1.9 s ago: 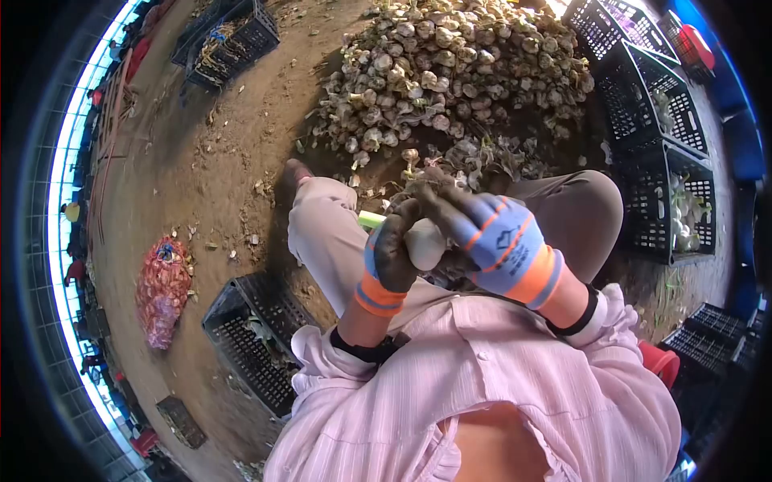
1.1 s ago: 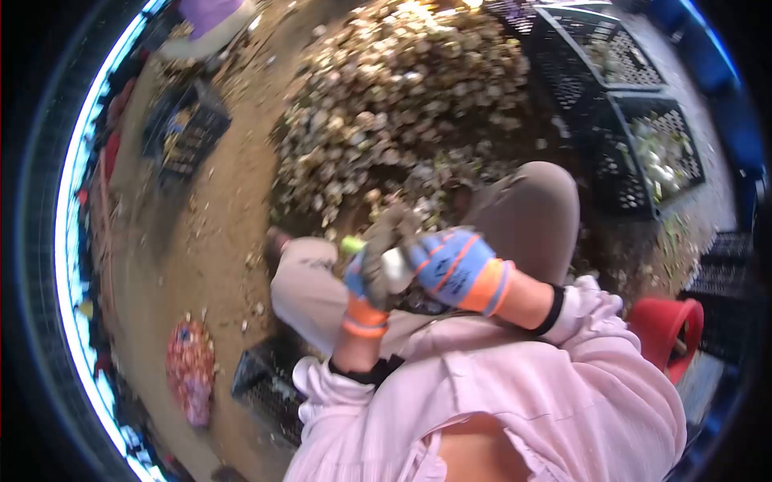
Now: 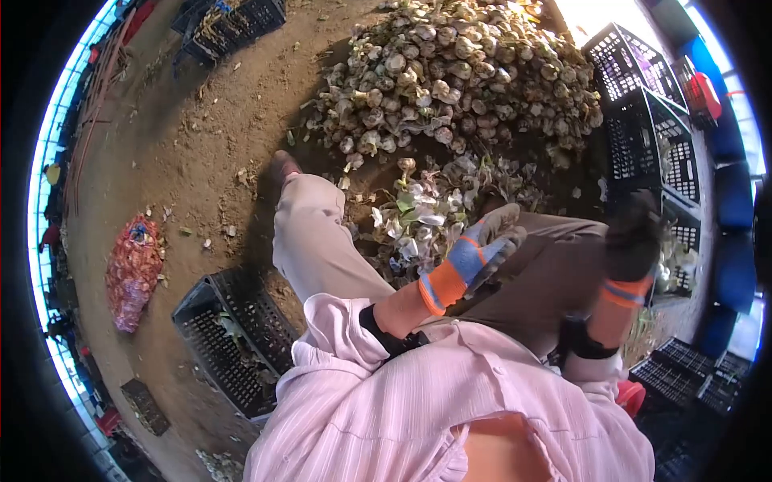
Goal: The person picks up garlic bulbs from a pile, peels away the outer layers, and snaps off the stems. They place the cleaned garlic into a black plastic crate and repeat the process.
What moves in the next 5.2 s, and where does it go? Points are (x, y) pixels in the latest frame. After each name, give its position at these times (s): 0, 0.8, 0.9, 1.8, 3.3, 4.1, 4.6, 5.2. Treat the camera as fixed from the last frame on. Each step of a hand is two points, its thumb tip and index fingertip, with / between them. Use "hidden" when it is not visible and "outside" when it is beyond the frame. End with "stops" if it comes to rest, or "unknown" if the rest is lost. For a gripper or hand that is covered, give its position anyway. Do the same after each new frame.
garlic bulb with green stem: hidden (370, 137) (380, 145) (479, 319) (442, 280) (438, 303) (436, 306) (444, 310)
left hand: (510, 239)/(509, 205) (385, 188)/(375, 167) (397, 190)/(353, 148) (487, 337)/(503, 286) (416, 261)/(429, 236) (426, 284)/(444, 261) (408, 283)/(446, 258) (424, 288)/(451, 268)
right hand: (643, 216)/(624, 186) (384, 146)/(382, 141) (401, 154)/(396, 142) (512, 316)/(517, 302) (473, 291)/(469, 278) (469, 289)/(455, 287) (476, 303)/(468, 279) (480, 295)/(465, 284)

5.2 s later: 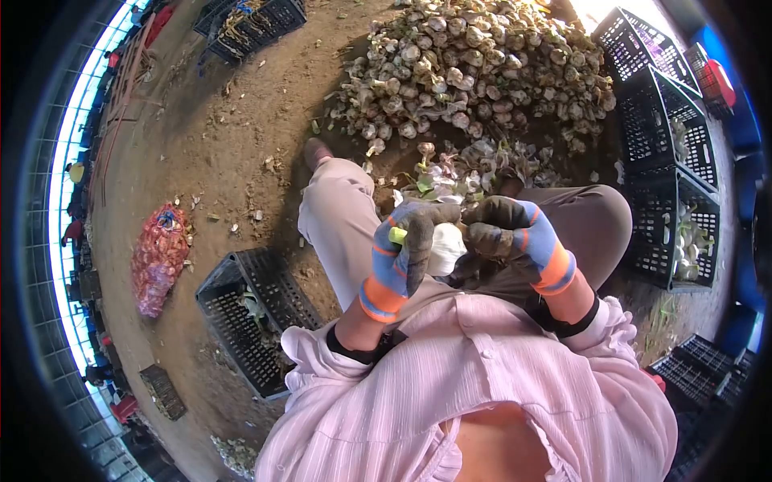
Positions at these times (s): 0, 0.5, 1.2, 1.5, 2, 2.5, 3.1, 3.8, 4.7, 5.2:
garlic bulb with green stem: (444, 247) (431, 237) (446, 238) (427, 209) (594, 151) hidden hidden hidden hidden hidden
garlic bulb with green stem: (426, 149) (426, 149) (426, 149) (426, 149) (420, 142) (414, 135) (409, 137) (486, 231) (479, 207) (462, 232)
left hand: (420, 217)/(452, 211) (402, 208)/(437, 199) (426, 214)/(445, 194) (397, 183)/(415, 146) (489, 186)/(501, 157) (434, 165)/(428, 144) (448, 178)/(401, 132) (491, 258)/(480, 183) (468, 220)/(460, 181) (447, 207)/(461, 188)
right hand: (477, 231)/(464, 223) (490, 218)/(489, 211) (486, 234)/(492, 229) (498, 237)/(499, 218) (624, 154)/(604, 141) (426, 146)/(420, 136) (432, 138)/(422, 137) (512, 219)/(495, 212) (503, 236)/(501, 222) (487, 226)/(476, 195)

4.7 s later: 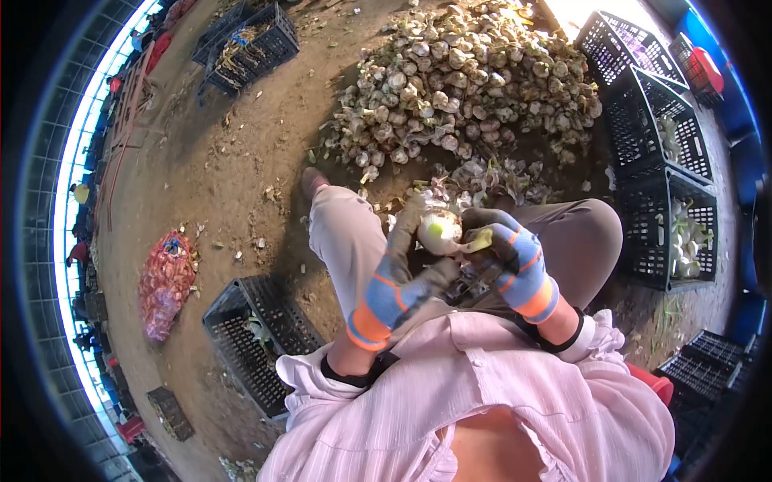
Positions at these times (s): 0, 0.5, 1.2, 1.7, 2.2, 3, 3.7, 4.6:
garlic bulb with green stem: (439, 233) (432, 252) (428, 252) (429, 248) (431, 270) (434, 255) (416, 258) (428, 261)
left hand: (438, 244)/(433, 207) (415, 233)/(434, 213) (407, 237)/(430, 218) (417, 238)/(430, 217) (422, 260)/(441, 237) (412, 254)/(432, 224) (383, 237)/(416, 222) (409, 236)/(428, 229)
right hand: (473, 256)/(469, 243) (455, 248)/(447, 219) (448, 256)/(446, 239) (452, 267)/(448, 250) (448, 257)/(440, 240) (453, 251)/(446, 239) (462, 236)/(464, 231) (452, 247)/(444, 237)

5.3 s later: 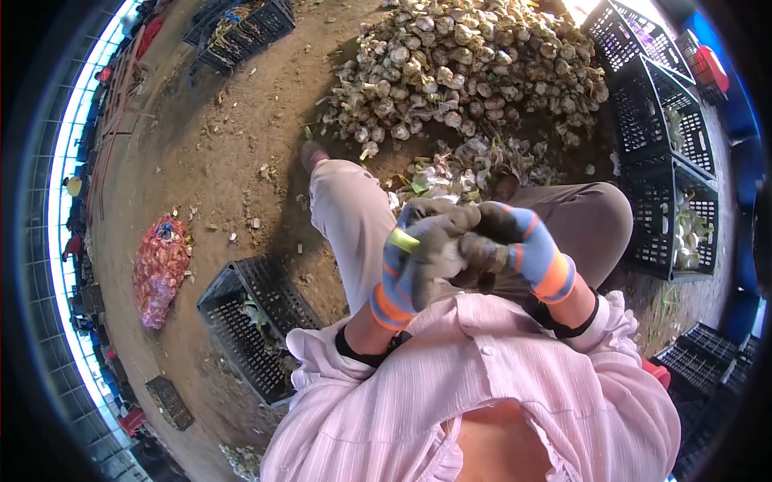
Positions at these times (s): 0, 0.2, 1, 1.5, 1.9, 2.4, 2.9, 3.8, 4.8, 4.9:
garlic bulb with green stem: (445, 254) (446, 244) (455, 236) (480, 235) (498, 241) (512, 252) (472, 214) (426, 174) hidden hidden
left hand: (442, 237)/(465, 217) (429, 225)/(444, 198) (438, 222)/(444, 204) (459, 231)/(468, 181) (476, 239)/(496, 174) (490, 239)/(514, 190) (478, 225)/(511, 190) (418, 157)/(425, 138) (531, 210)/(536, 182) (501, 202)/(505, 176)
right hand: (466, 247)/(453, 230) (477, 242)/(467, 231) (483, 247)/(491, 238) (507, 245)/(503, 230) (533, 251)/(514, 220) (543, 244)/(521, 237) (526, 222)/(541, 163) (523, 246)/(521, 218) (545, 175)/(488, 161) (513, 167)/(462, 161)

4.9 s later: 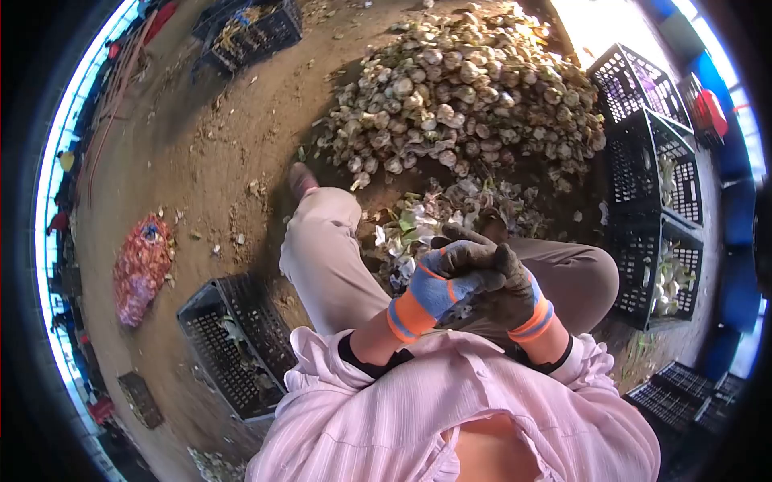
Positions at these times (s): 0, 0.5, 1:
left hand: (490, 279)/(497, 252) (367, 263)/(377, 264) (330, 241)/(342, 231)
right hand: (507, 251)/(456, 230) (376, 240)/(372, 203) (407, 126)/(404, 117)

